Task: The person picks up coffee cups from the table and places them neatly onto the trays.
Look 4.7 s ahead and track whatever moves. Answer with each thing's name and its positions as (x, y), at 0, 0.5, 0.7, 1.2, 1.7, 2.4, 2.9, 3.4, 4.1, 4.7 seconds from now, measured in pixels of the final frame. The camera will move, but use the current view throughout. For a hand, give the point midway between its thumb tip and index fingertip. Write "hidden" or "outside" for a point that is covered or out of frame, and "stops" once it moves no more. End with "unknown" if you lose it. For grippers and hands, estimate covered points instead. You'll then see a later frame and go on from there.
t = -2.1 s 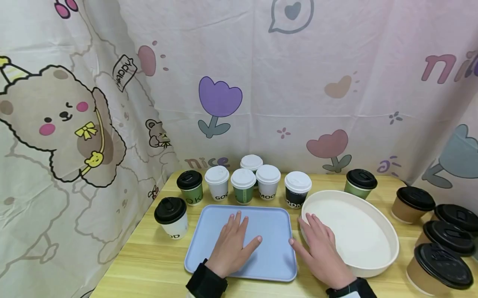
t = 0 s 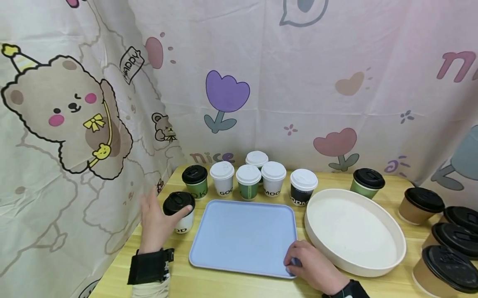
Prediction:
white coffee cup with black lid: (181, 213) (181, 211) (182, 211) (188, 200) (216, 199) (220, 194) stops
left hand: (165, 197) (171, 205) (171, 205) (177, 195) (208, 197) (211, 193) (208, 192) (209, 191) (187, 170) (190, 175)

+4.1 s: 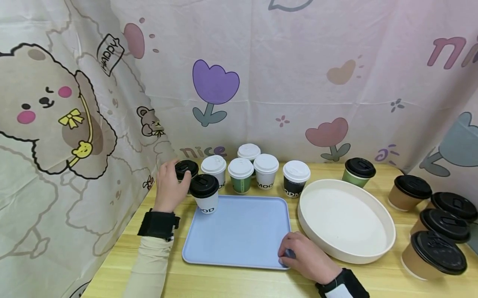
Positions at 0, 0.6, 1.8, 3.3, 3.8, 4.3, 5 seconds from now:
green coffee cup with black lid: (186, 173) (187, 175) (181, 170) (220, 171) (227, 175) (231, 184) (233, 190)
left hand: (177, 166) (180, 171) (174, 163) (215, 168) (219, 174) (225, 183) (226, 187)

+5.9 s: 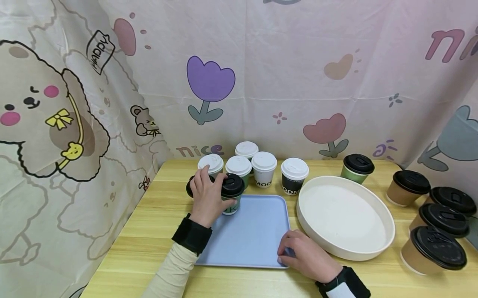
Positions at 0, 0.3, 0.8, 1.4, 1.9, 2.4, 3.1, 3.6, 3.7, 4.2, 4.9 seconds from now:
white coffee cup with white lid: (211, 164) (211, 164) (211, 164) (211, 164) (211, 164) (211, 164) (211, 164) (211, 166) (212, 165) (213, 166) (207, 151)
left hand: (226, 191) (226, 192) (222, 193) (225, 178) (205, 149) (203, 150) (207, 154) (212, 157) (211, 159) (210, 161) (205, 143)

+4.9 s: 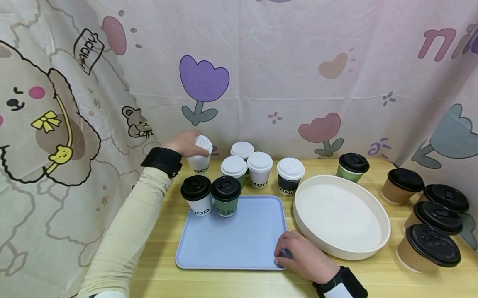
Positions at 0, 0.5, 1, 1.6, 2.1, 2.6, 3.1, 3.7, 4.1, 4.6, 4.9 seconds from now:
white coffee cup with white lid: (200, 154) (217, 137) (248, 154) (259, 174) (258, 187) (256, 191) (256, 195) stops
left hand: (200, 144) (212, 125) (245, 145) (256, 166) (257, 179) (256, 186) (256, 192) (258, 192) (263, 188) (248, 157) (232, 154)

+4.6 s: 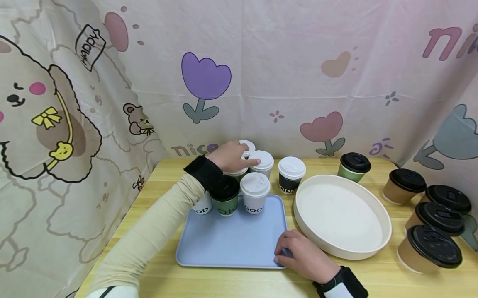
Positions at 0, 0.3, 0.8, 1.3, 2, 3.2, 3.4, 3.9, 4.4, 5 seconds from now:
green coffee cup with white lid: (238, 172) (238, 172) (238, 172) (238, 172) (236, 169) (237, 167) (238, 166) (236, 160) (233, 143) (220, 156)
left hand: (249, 156) (234, 153) (230, 158) (230, 158) (236, 162) (233, 163) (232, 162) (233, 153) (229, 136) (212, 153)

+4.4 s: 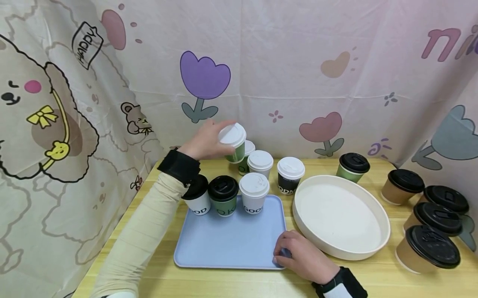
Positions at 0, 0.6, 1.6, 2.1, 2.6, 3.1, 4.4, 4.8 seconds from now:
green coffee cup with white lid: (233, 143) (219, 157) (194, 218) (190, 223) (190, 227) stops
left hand: (229, 136) (211, 153) (191, 215) (185, 219) (185, 222) (185, 223) (210, 171) (227, 159)

